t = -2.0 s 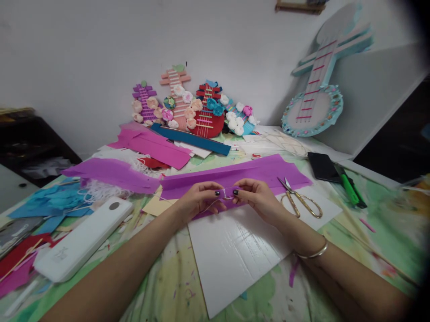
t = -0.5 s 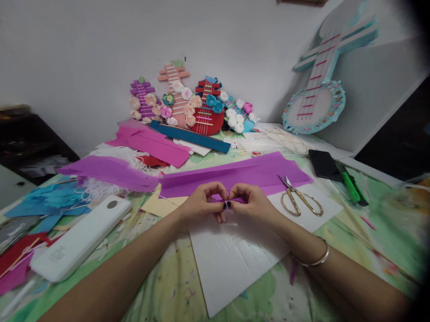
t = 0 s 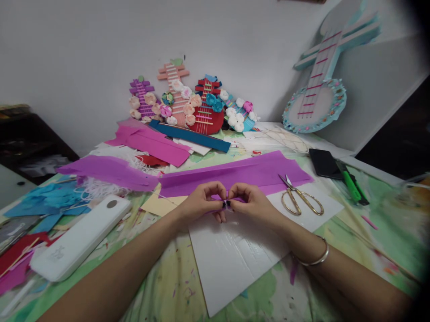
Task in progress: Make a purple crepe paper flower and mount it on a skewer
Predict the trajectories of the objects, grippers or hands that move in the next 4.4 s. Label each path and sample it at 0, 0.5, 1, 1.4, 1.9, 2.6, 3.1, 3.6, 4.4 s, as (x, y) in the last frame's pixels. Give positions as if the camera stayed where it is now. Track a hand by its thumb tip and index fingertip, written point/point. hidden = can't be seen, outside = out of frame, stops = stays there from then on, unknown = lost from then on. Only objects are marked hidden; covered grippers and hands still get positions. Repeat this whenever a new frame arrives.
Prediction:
folded purple crepe paper flower: (226, 204) (226, 202) (227, 187) (226, 186) (225, 187) (207, 172) (200, 168) (208, 171) (234, 202)
white string: (226, 207) (225, 206) (214, 196) (212, 193) (213, 195) (201, 194) (199, 187) (207, 182) (179, 195)
gold-handled scissors: (296, 194) (296, 194) (296, 194) (296, 194) (296, 194) (298, 195) (299, 196) (286, 193) (251, 186)
left hand: (231, 207)/(226, 198) (230, 201)/(225, 198) (218, 188)/(218, 182) (211, 186)/(215, 179) (217, 193)/(218, 179) (209, 173)/(208, 170) (203, 168)/(202, 167) (211, 175)/(201, 171) (230, 202)/(234, 202)
right hand: (229, 204)/(229, 201) (228, 203)/(229, 198) (238, 191)/(236, 182) (239, 192)/(237, 180) (235, 194)/(234, 182) (274, 180)/(275, 179) (300, 197)/(297, 192) unknown

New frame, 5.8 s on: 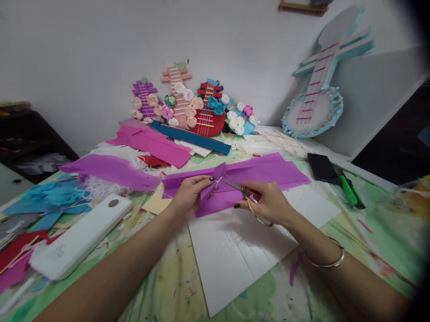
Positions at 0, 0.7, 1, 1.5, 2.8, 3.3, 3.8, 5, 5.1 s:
white string: (172, 197) (170, 196) (170, 197) (170, 196) (169, 196) (169, 196) (169, 196) (172, 187) (172, 187)
gold-handled scissors: (247, 196) (244, 193) (243, 195) (243, 196) (245, 196) (243, 196) (248, 192) (238, 211) (240, 212)
right hand: (235, 202)/(242, 198) (235, 201)/(245, 200) (233, 205)/(243, 203) (232, 204)/(244, 205) (233, 205)/(242, 203) (232, 206)/(240, 202) (236, 199)/(242, 198) (230, 200)/(229, 226) (230, 200)/(228, 225)

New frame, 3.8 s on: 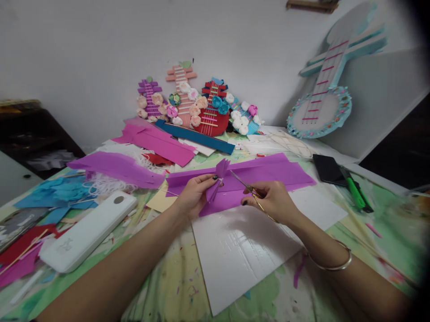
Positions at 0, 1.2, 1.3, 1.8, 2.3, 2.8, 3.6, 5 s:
folded purple crepe paper flower: (219, 181) (216, 177) (217, 176) (221, 180) (221, 180) (204, 168) (229, 183) (238, 208)
white string: (173, 194) (177, 186) (177, 186) (179, 185) (179, 185) (173, 186) (196, 187) (196, 187)
gold-handled scissors: (253, 192) (243, 211) (244, 212) (246, 213) (246, 213) (245, 203) (242, 195) (242, 195)
left hand: (219, 180)/(220, 176) (218, 174)/(218, 173) (219, 175)/(218, 173) (223, 178)/(221, 177) (223, 179)/(221, 177) (205, 166)/(203, 165) (232, 187)/(231, 184) (230, 201)/(236, 203)
right hand: (240, 199)/(246, 198) (235, 199)/(233, 225) (234, 200)/(232, 225) (236, 197)/(233, 223) (236, 197)/(235, 223) (236, 200)/(237, 201) (243, 193)/(240, 189) (242, 207)/(237, 211)

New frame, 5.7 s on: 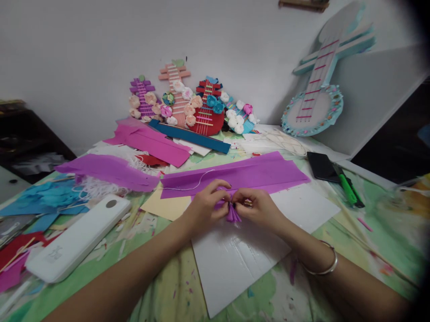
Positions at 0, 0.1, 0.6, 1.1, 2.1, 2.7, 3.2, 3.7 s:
folded purple crepe paper flower: (232, 207) (230, 206) (228, 221) (226, 221) (228, 216) (224, 214) (225, 210) (225, 208)
left hand: (226, 203)/(232, 204) (225, 202)/(230, 203) (225, 222)/(223, 220) (223, 220)/(225, 220) (222, 213)/(232, 211) (222, 213)/(225, 210) (220, 210)/(220, 212) (221, 207)/(226, 209)
right hand: (237, 206)/(233, 208) (237, 203)/(232, 204) (235, 213)/(232, 219) (230, 223)/(230, 220) (232, 215)/(228, 218) (229, 215)/(229, 218) (231, 210)/(232, 215) (232, 208)/(228, 206)

